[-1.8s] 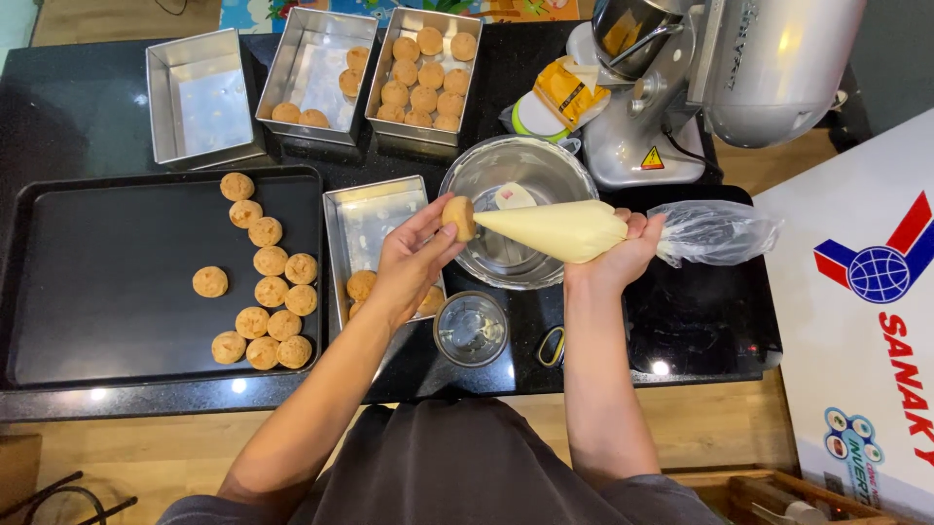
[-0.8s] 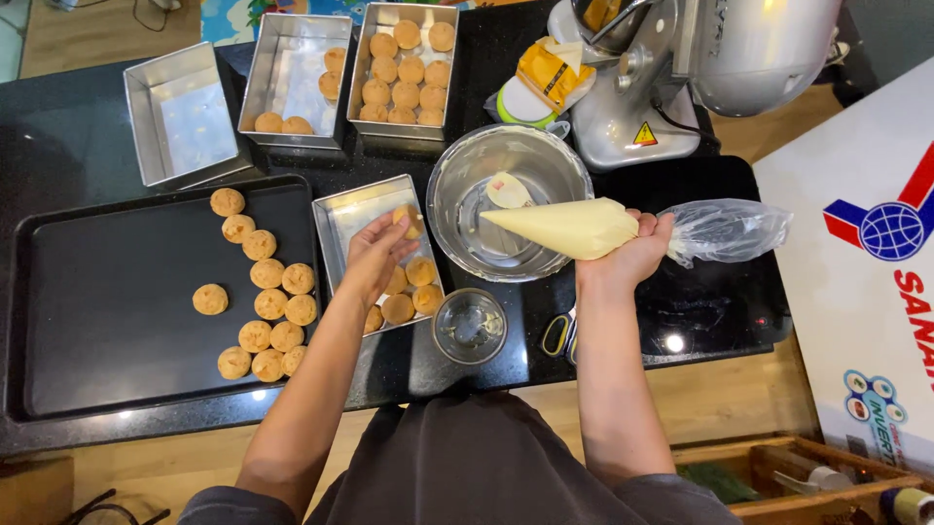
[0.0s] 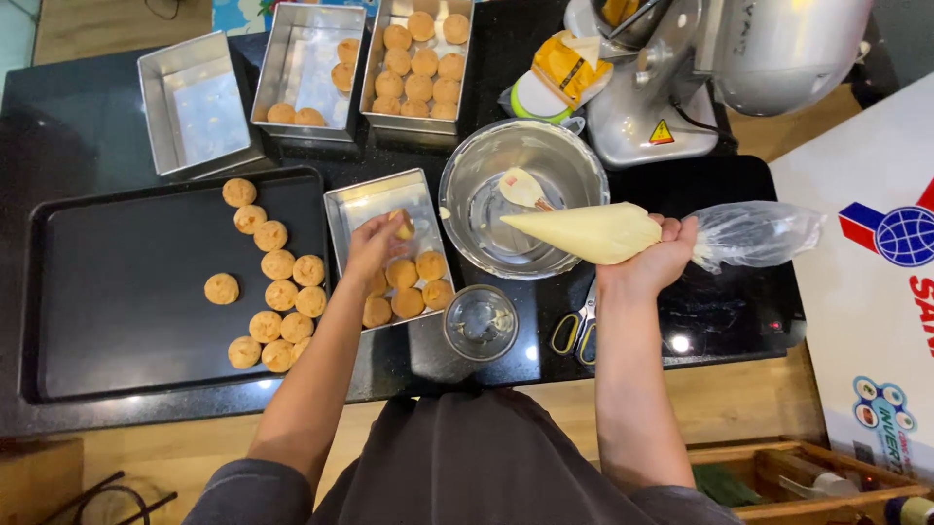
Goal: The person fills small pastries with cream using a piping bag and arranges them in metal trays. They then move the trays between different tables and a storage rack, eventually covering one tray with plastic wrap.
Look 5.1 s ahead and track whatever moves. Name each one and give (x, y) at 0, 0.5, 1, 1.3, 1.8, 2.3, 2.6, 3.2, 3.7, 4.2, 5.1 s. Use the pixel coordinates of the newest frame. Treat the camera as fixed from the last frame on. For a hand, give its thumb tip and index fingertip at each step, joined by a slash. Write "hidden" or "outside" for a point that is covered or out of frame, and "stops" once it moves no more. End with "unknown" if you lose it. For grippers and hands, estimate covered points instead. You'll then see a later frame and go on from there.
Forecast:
piping bag of cream: (616, 233) (635, 226) (599, 208) (553, 202) (503, 206) (474, 205) (463, 203) (458, 207) (448, 211) (455, 217) (468, 219)
round golden pastry: (400, 226) (436, 236) (425, 236) stops
round golden pastry: (244, 351) (244, 351) (244, 351) (244, 351) (244, 351) (244, 351) (242, 327) (241, 346) stops
left hand: (400, 216)/(403, 217) (415, 243)/(403, 228) (254, 326)/(239, 313) (259, 328)/(239, 317) (286, 340)/(256, 322) (273, 343)/(240, 325) (222, 337)/(195, 328) (208, 336)/(194, 324) (266, 311)/(243, 294) (270, 311)/(250, 297) (266, 310)/(241, 302)
right hand: (695, 223)/(666, 241) (700, 213)/(666, 194) (629, 192)/(596, 163) (581, 181)/(544, 153) (530, 179)/(502, 162) (504, 181)/(469, 163) (489, 177)/(458, 159) (487, 179)/(452, 160) (474, 190)/(440, 167) (479, 194)/(451, 172) (493, 192)/(464, 176)

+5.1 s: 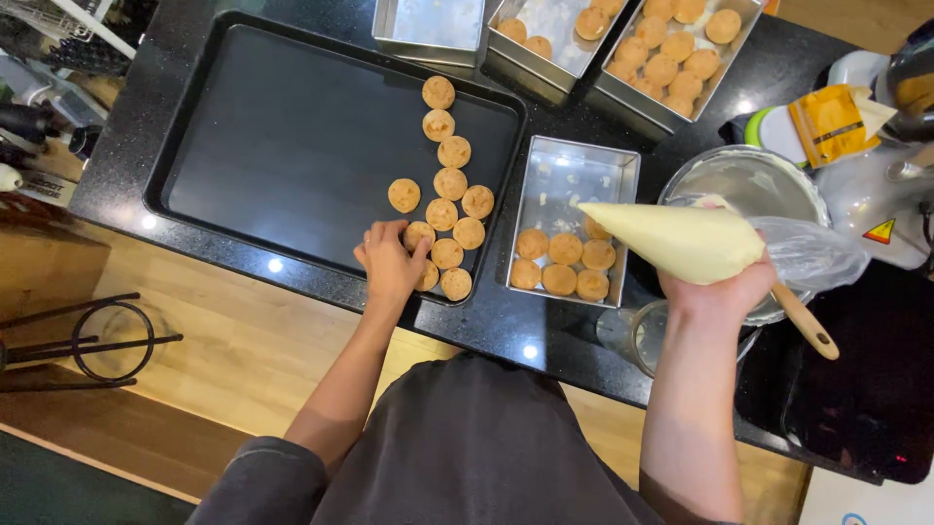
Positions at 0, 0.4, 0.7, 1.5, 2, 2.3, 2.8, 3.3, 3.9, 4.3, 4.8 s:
piping bag of cream: (709, 244) (694, 239) (690, 248) (792, 296) (818, 312) (821, 317) (799, 301) (812, 307) (798, 297) (778, 287) (804, 303)
round golden pastry: (419, 236) (425, 236) (493, 219) (651, 255) (688, 268) (697, 268) (691, 266) (681, 260) (683, 258) (655, 244) (577, 228)
left hand: (426, 240)/(406, 223) (424, 237)/(418, 229) (482, 226)/(484, 201) (634, 265)/(639, 231) (672, 273)/(675, 242) (676, 274)/(678, 241) (672, 265)/(670, 241) (658, 257)/(664, 237) (657, 256)/(660, 233) (627, 236)/(634, 227) (578, 228)/(569, 221)
right hand: (754, 229)/(736, 202) (742, 225)/(725, 200) (755, 237)/(734, 232) (922, 277)/(863, 316) outside/(885, 334) outside/(888, 342) (906, 305)/(860, 320) (933, 296)/(871, 321) (904, 295)/(859, 309) (862, 298)/(836, 307) (883, 314)/(857, 307)

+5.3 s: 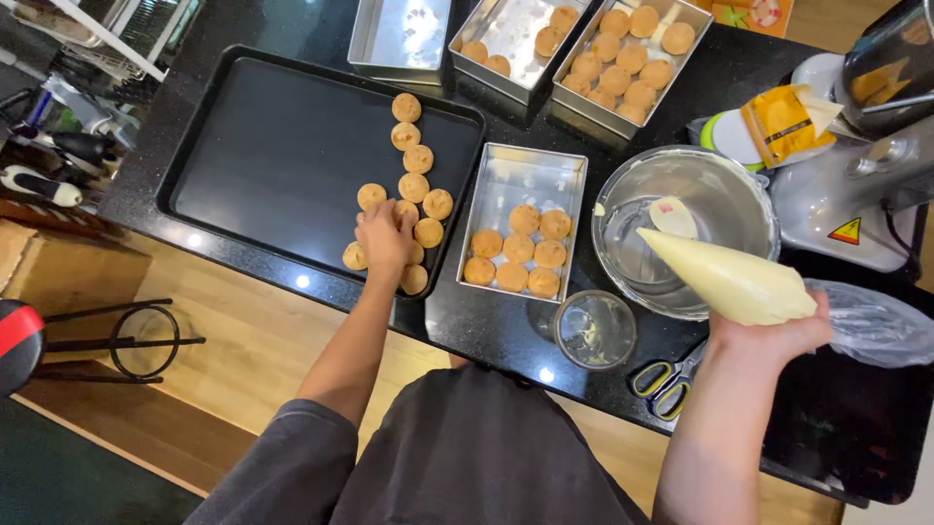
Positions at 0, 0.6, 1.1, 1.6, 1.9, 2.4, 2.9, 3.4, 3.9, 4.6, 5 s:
piping bag of cream: (759, 289) (704, 263) (701, 276) (707, 284) (708, 285) (707, 284) (702, 283) (702, 276) (703, 273) (781, 286) (707, 211)
round golden pastry: (404, 213) (453, 207) (552, 231) (563, 240) (564, 241) (566, 240) (566, 238) (565, 236) (542, 229) (510, 214) (505, 215)
left hand: (409, 213)/(394, 201) (450, 209)/(455, 200) (544, 237)/(544, 207) (550, 245)/(558, 219) (552, 246)/(564, 224) (558, 246)/(569, 225) (559, 244)/(572, 224) (560, 249)/(569, 221) (529, 229)/(543, 207) (551, 213)/(553, 182) (801, 136)/(801, 171)
right hand: (816, 290)/(789, 258) (759, 254)/(744, 247) (814, 265)/(758, 287) (844, 253)/(772, 291) (839, 253)/(772, 291) (836, 260)/(767, 291) (829, 251)/(766, 284) (812, 259)/(763, 281) (792, 268)/(757, 282) (919, 278)/(845, 302) (710, 204)/(713, 191)

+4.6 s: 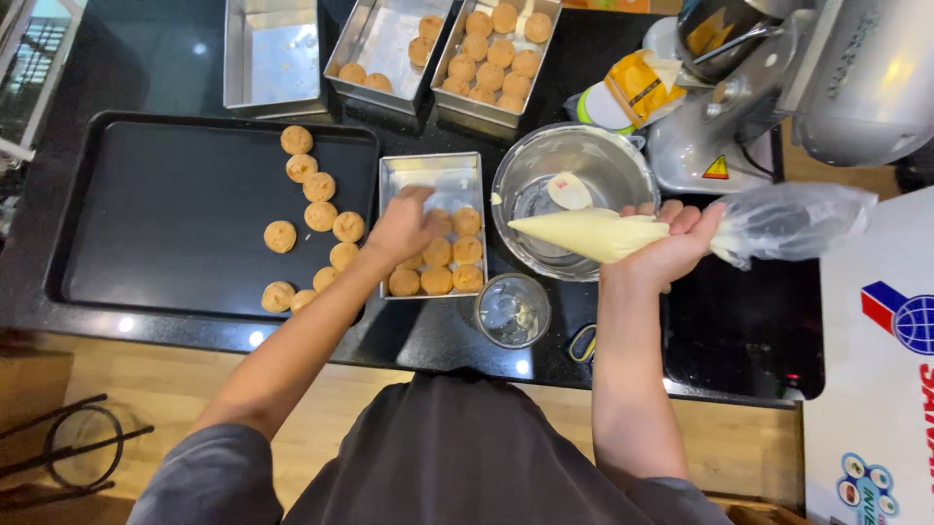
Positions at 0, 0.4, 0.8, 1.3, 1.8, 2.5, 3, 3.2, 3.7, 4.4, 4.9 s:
piping bag of cream: (630, 236) (554, 185) (633, 122) (668, 200) (635, 218) (630, 215) (623, 225) (608, 222) (606, 221) (593, 218) (601, 224)
round golden pastry: (301, 168) (301, 168) (301, 168) (301, 168) (301, 168) (301, 168) (297, 161) (319, 163) (340, 159) (467, 181) (482, 200)
round golden pastry: (318, 187) (318, 187) (318, 187) (318, 187) (318, 187) (318, 187) (313, 191) (325, 206) stops
left hand: (438, 216)/(434, 188) (596, 106)/(614, 136) (683, 98)/(717, 135) (573, 175)/(561, 136) (341, 261)/(328, 243) (328, 240)/(312, 228) (321, 173)/(308, 158) (344, 182)/(332, 163) (357, 171)/(350, 161) (467, 209)/(468, 176) (482, 221)/(482, 185)
right hand: (723, 205)/(677, 238) (558, 179)/(559, 167) (625, 148)/(633, 137) (744, 195)/(711, 205) (681, 206)/(663, 206) (686, 217)/(661, 188) (680, 222)/(654, 201) (663, 219)/(635, 203) (662, 215)/(631, 215) (683, 197)/(629, 222) (684, 196)/(640, 229)

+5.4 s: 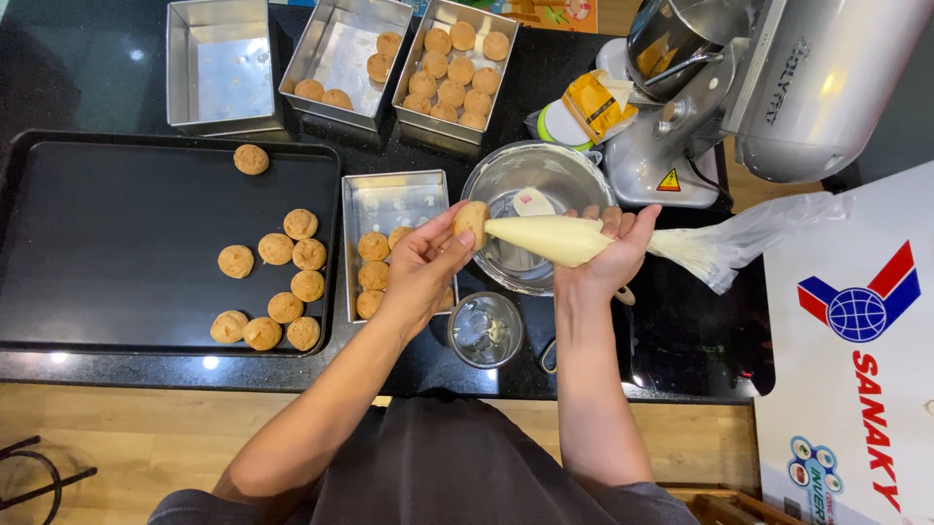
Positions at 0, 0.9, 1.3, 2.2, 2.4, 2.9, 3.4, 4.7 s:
piping bag of cream: (581, 239) (571, 244) (574, 243) (634, 254) (619, 241) (572, 220) (512, 238) (553, 250)
round golden pastry: (470, 225) (464, 229) (445, 226) (431, 212) stops
round golden pastry: (285, 306) (285, 306) (285, 306) (285, 306) (285, 306) (294, 294) (347, 248) (440, 250)
left hand: (467, 238)/(468, 204) (465, 243)/(461, 206) (432, 229)/(439, 210) (353, 245)/(347, 234) (265, 285)/(258, 270) (300, 295)/(292, 284) (329, 253)/(332, 241) (433, 265)/(435, 230)
right hand: (663, 211)/(621, 242) (639, 225)/(606, 250) (638, 232)/(606, 247) (698, 246)/(665, 256) (669, 230)/(635, 216) (628, 195)/(602, 211) (575, 203)/(542, 229) (625, 203)/(591, 247)

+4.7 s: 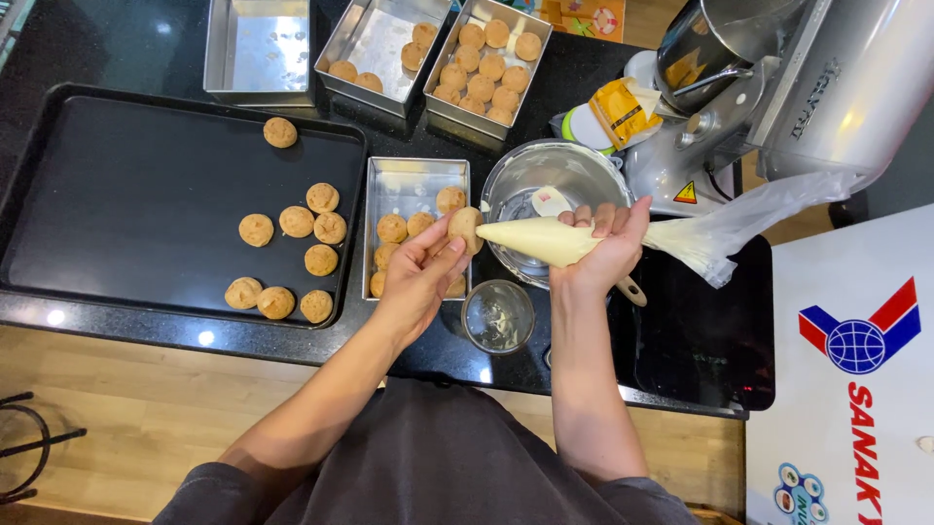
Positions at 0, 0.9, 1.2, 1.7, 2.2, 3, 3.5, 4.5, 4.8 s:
piping bag of cream: (576, 241) (568, 242) (570, 243) (569, 243) (561, 241) (653, 266) (586, 230) (553, 242) (552, 242)
round golden pastry: (466, 230) (466, 232) (466, 231) (465, 229) (454, 223) (426, 194) stops
round golden pastry: (321, 260) (321, 260) (321, 260) (321, 260) (321, 260) (321, 260) (335, 252) (453, 235) (457, 237)
left hand: (457, 244)/(461, 211) (460, 244)/(463, 212) (459, 245)/(462, 213) (469, 254)/(460, 210) (446, 233)/(449, 207) (353, 167)/(349, 145) (338, 253)/(335, 245) (442, 245)/(450, 218) (447, 248)/(451, 217)
right hand: (654, 200)/(615, 240) (645, 201)/(609, 243) (648, 204)/(612, 245) (640, 212)/(609, 246) (628, 222)/(598, 243) (716, 257)/(685, 263) (639, 203)/(613, 220) (647, 188)/(602, 237) (637, 189)/(601, 232)

